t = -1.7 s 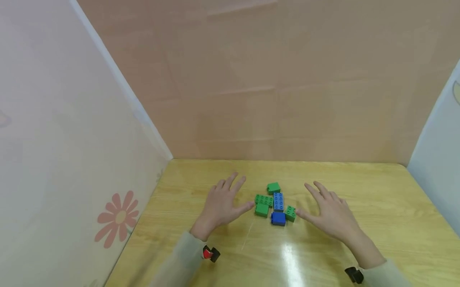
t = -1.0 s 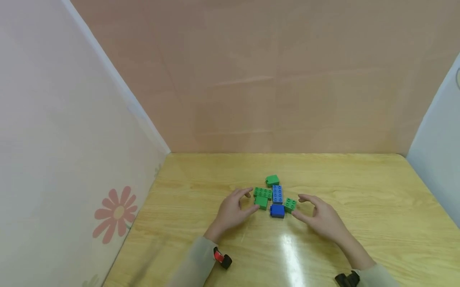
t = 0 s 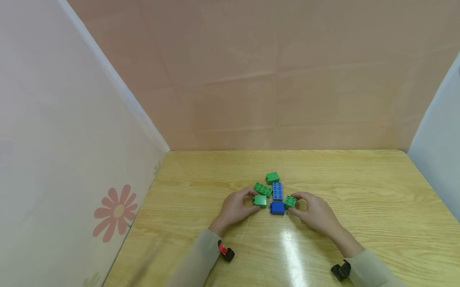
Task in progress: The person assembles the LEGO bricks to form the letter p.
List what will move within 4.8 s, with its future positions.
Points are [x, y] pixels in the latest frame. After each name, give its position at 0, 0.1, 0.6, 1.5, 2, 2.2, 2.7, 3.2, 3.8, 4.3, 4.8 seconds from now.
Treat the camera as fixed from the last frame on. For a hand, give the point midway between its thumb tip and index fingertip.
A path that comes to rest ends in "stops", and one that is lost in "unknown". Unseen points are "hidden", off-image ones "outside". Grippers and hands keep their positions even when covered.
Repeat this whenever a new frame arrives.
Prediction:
small green square brick: [260, 201] [259, 201] [257, 205] [268, 220] [268, 220] [268, 220] [268, 221] [268, 223] hidden hidden hidden
small green square brick: [290, 202] [290, 202] [292, 202] [292, 208] [281, 213] [278, 213] [274, 214] [272, 216] stops
left hand: [263, 203] [262, 203] [263, 207] [276, 224] stops
right hand: [295, 205] [295, 205] [296, 204] [296, 211] [285, 217] [282, 217] [279, 218] [276, 219] stops

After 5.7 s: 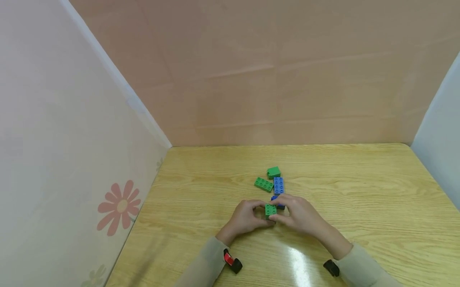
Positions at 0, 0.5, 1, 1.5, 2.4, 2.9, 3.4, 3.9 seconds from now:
right hand: [274, 214] [274, 214] [274, 214] [279, 199] [272, 186] stops

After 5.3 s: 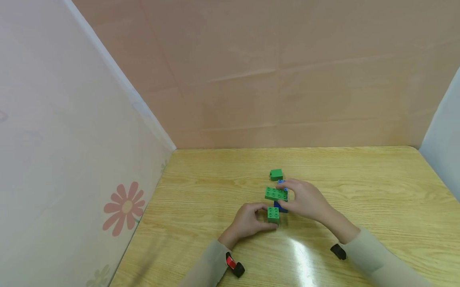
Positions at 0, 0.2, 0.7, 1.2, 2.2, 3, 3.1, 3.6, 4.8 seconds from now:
long green brick: [276, 194] [277, 197] [279, 205] [279, 209] stops
right hand: [282, 197] [283, 200] [285, 208] [284, 212] [282, 215] [278, 215] [278, 215] [280, 215] [288, 194]

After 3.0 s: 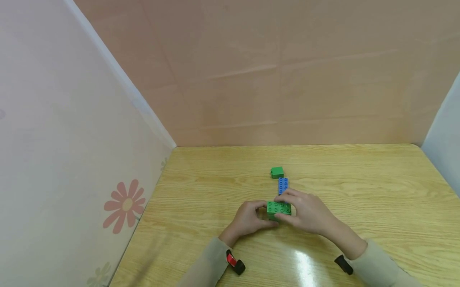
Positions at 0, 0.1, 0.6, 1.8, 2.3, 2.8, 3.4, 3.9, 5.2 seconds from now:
small dark blue square brick: [280, 201] [280, 201] [280, 201] [280, 201] [280, 201] [280, 201] [283, 199] [283, 190] [271, 203]
right hand: [279, 213] [279, 213] [280, 213] [288, 192] [288, 196] [289, 200] [288, 203] [284, 192] [279, 207]

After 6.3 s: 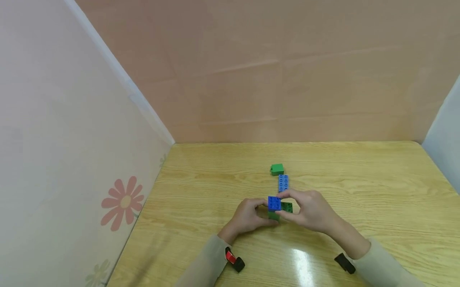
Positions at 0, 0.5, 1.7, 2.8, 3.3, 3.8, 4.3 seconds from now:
right hand: [281, 209] [281, 209] [286, 184] [278, 171] [279, 171] [279, 172] [281, 167]

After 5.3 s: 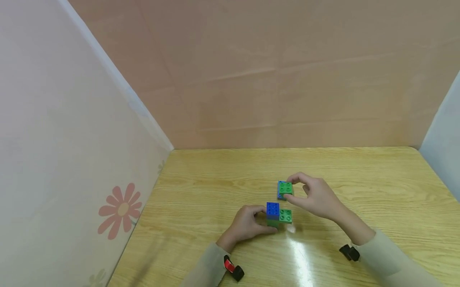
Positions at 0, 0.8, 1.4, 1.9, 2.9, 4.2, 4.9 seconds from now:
small green square brick: [285, 188] [293, 208] [292, 212] [295, 214] [292, 212] stops
right hand: [290, 192] [298, 213] [298, 218] [299, 221] [297, 218] [287, 217] [293, 184]

